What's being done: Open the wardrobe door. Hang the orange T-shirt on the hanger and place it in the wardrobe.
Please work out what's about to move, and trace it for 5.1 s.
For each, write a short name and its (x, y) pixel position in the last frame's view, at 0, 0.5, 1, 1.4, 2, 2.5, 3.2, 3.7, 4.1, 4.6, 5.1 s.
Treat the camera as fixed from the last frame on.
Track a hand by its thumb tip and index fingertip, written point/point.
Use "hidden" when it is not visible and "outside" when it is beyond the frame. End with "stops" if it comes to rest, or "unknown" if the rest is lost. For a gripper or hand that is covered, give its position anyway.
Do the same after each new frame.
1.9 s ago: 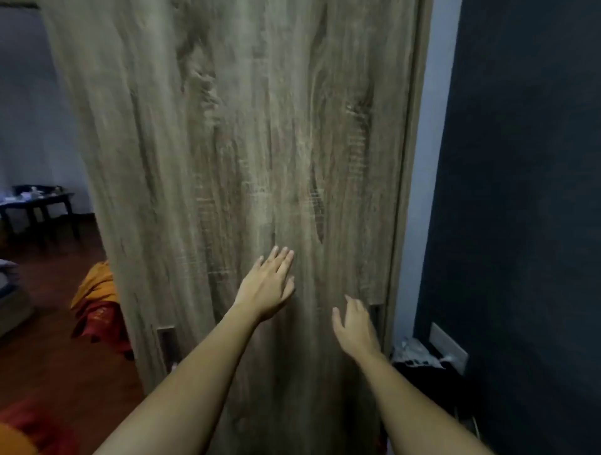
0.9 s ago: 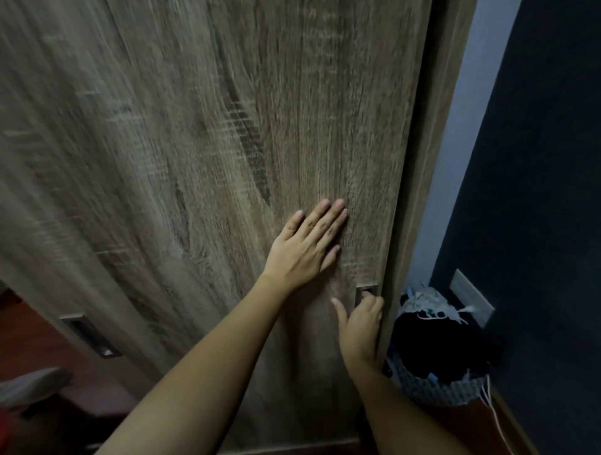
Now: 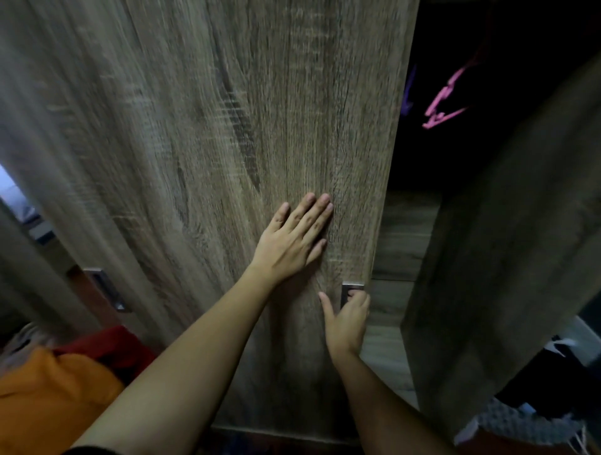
wooden sliding wardrobe door: (216, 155) (93, 167) (48, 176) (52, 184) outside stops
orange T-shirt: (52, 399) (52, 399) (52, 399) (52, 399) (52, 399) outside outside outside (357, 415) (378, 379) (374, 309)
left hand: (320, 234)/(322, 199) (220, 233)/(211, 201) (180, 234)/(169, 202) (176, 235)/(172, 200) outside outside outside (96, 282)/(45, 279) (237, 264)/(235, 228) (261, 150)/(257, 182) (277, 94)/(277, 155)
right hand: (318, 291)/(342, 293) (230, 287)/(256, 289) (195, 287)/(220, 289) (207, 297)/(224, 288) (37, 342)/(55, 330) outside (67, 186)/(64, 203) (248, 104)/(249, 108) (387, 147)/(398, 111) (490, 172)/(460, 186) (450, 153)/(408, 145)

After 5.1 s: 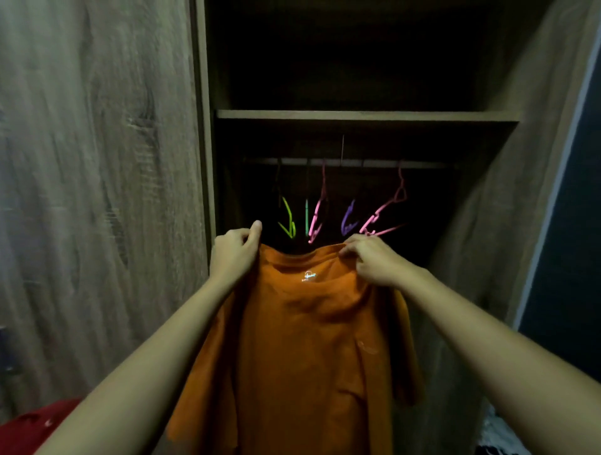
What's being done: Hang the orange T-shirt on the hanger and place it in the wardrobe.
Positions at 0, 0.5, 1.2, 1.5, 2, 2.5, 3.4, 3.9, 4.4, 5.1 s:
orange T-shirt: (300, 356) (339, 307) (333, 333) (331, 391) (332, 384) (303, 387) (365, 388) (351, 403) (275, 369) (253, 366)
lime green plastic hanger: (288, 220) (292, 224) (264, 202) (239, 262) (236, 308) (282, 290) (355, 252) (339, 278) (286, 249) (233, 259)
left hand: (258, 221)/(254, 254) (286, 199)/(280, 209) (267, 224)/(264, 223) (217, 282)/(219, 285) (167, 317)/(178, 326) (229, 310)/(240, 312) (271, 331)/(268, 327) (292, 284)/(288, 284) (241, 256)/(243, 242) (196, 270)/(179, 274)
right hand: (360, 260)/(339, 253) (352, 266)/(331, 248) (359, 269)/(341, 250) (348, 292)/(336, 274) (341, 292)/(332, 271) (293, 265)/(295, 260) (376, 227)/(382, 228) (351, 261)/(362, 261) (396, 298)/(411, 292) (388, 259)/(382, 275)

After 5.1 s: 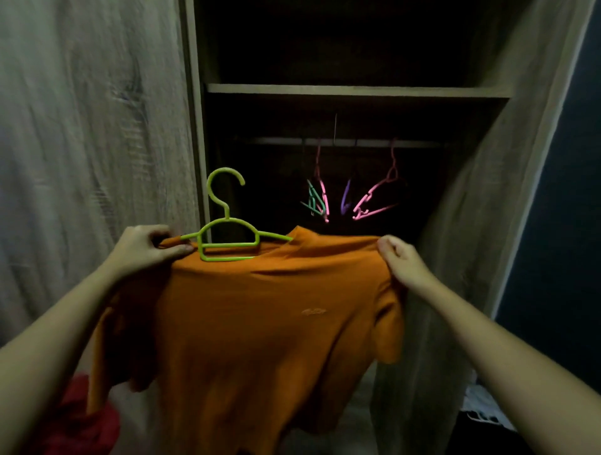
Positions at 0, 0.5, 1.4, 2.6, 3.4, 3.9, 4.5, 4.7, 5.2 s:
orange T-shirt: (254, 338) (281, 344) (317, 326) (318, 339) (302, 344) (236, 336) (287, 275) (287, 262) (283, 260)
lime green plastic hanger: (228, 238) (276, 227) (326, 202) (330, 219) (298, 229) (261, 217) (265, 170) (263, 158) (262, 154)
left hand: (190, 249)/(173, 254) (230, 239)/(224, 244) (187, 253)/(194, 256) (244, 244)/(243, 229) (219, 257)/(218, 270) (231, 244)/(222, 253) (289, 222)/(269, 190) (293, 201)/(272, 173) (293, 200)/(272, 176)
right hand: (382, 236)/(377, 251) (352, 235)/(352, 239) (395, 212)/(399, 216) (387, 224)/(384, 220) (346, 225)/(347, 216) (261, 206)/(258, 218) (269, 184)/(271, 178) (269, 167)/(266, 166) (268, 171)/(267, 178)

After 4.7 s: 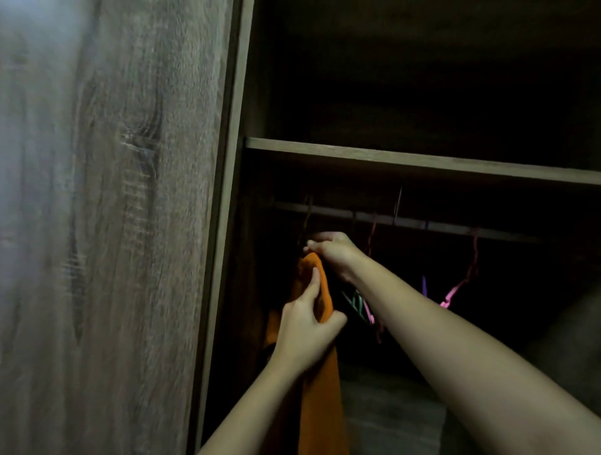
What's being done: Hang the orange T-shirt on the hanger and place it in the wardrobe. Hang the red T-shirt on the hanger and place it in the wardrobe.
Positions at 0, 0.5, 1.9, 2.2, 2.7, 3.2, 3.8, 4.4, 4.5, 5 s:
orange T-shirt: (317, 389) (313, 370) (287, 357) stops
left hand: (343, 308)/(316, 259) (338, 298)/(312, 258) outside outside outside (27, 430)/(4, 435) (348, 373)/(347, 379) (282, 347)/(274, 371) (304, 342)/(287, 361) (283, 362)/(260, 355)
right hand: (309, 245)/(306, 241) (305, 247)/(302, 255) outside outside outside (229, 296)/(234, 298) outside outside outside/(469, 447) outside/(479, 423)

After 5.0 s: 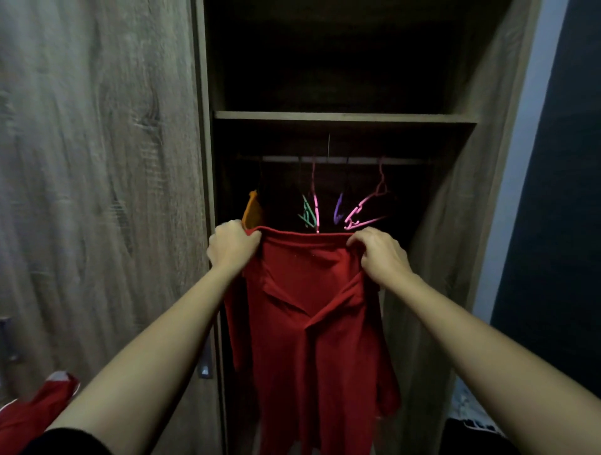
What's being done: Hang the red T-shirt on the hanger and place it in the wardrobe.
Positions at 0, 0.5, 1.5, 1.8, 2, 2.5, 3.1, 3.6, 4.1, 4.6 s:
red polo T-shirt: (310, 338) (318, 362) (315, 345) (317, 327) (330, 325) (364, 288) (364, 290) (346, 361) (337, 374) (348, 373)
mint green plastic hanger: (307, 213) (307, 213) (307, 213) (307, 213) (307, 213) (319, 213) (303, 201) (272, 260) (247, 292) (257, 277)
left hand: (255, 230)/(243, 233) (253, 261)/(266, 245) (262, 240)/(267, 246) (270, 238)/(270, 254) (285, 216)/(291, 241) (310, 191)/(301, 199) (304, 206)/(298, 201) (265, 253)/(265, 261) (225, 289)/(227, 305) (230, 277)/(234, 291)
right hand: (369, 253)/(348, 243) (385, 256)/(374, 262) (394, 257)/(371, 253) (386, 248)/(367, 242) (372, 242)/(358, 236) (380, 231)/(365, 227) (380, 241)/(367, 234) (363, 285)/(353, 272) (358, 286)/(345, 265) (373, 274)/(362, 253)

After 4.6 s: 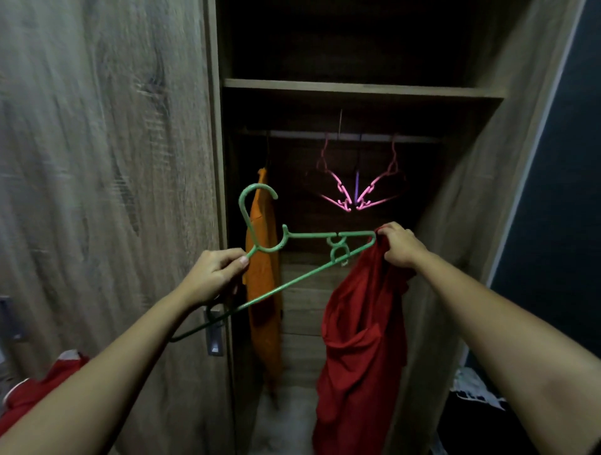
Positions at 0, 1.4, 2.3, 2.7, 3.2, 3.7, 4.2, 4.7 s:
red polo T-shirt: (362, 352) (375, 322) (340, 324) (330, 320) (328, 322) (337, 311) (333, 314) (338, 308)
mint green plastic hanger: (277, 258) (342, 228) (348, 228) (327, 217) (330, 221) (345, 206) (339, 201) (350, 190)
left hand: (249, 257)/(253, 272) (262, 296)/(275, 280) (303, 239)/(285, 245) (276, 226)/(260, 235) (282, 227)/(266, 239) (265, 224)/(271, 226) (250, 242)/(244, 231) (219, 249)/(216, 251)
right hand: (388, 255)/(376, 234) (379, 221)/(395, 221) (368, 227)/(376, 235) (413, 238)/(417, 225) (387, 233)/(387, 236) (403, 218)/(402, 220) (400, 212)/(397, 212) (411, 203)/(410, 205)

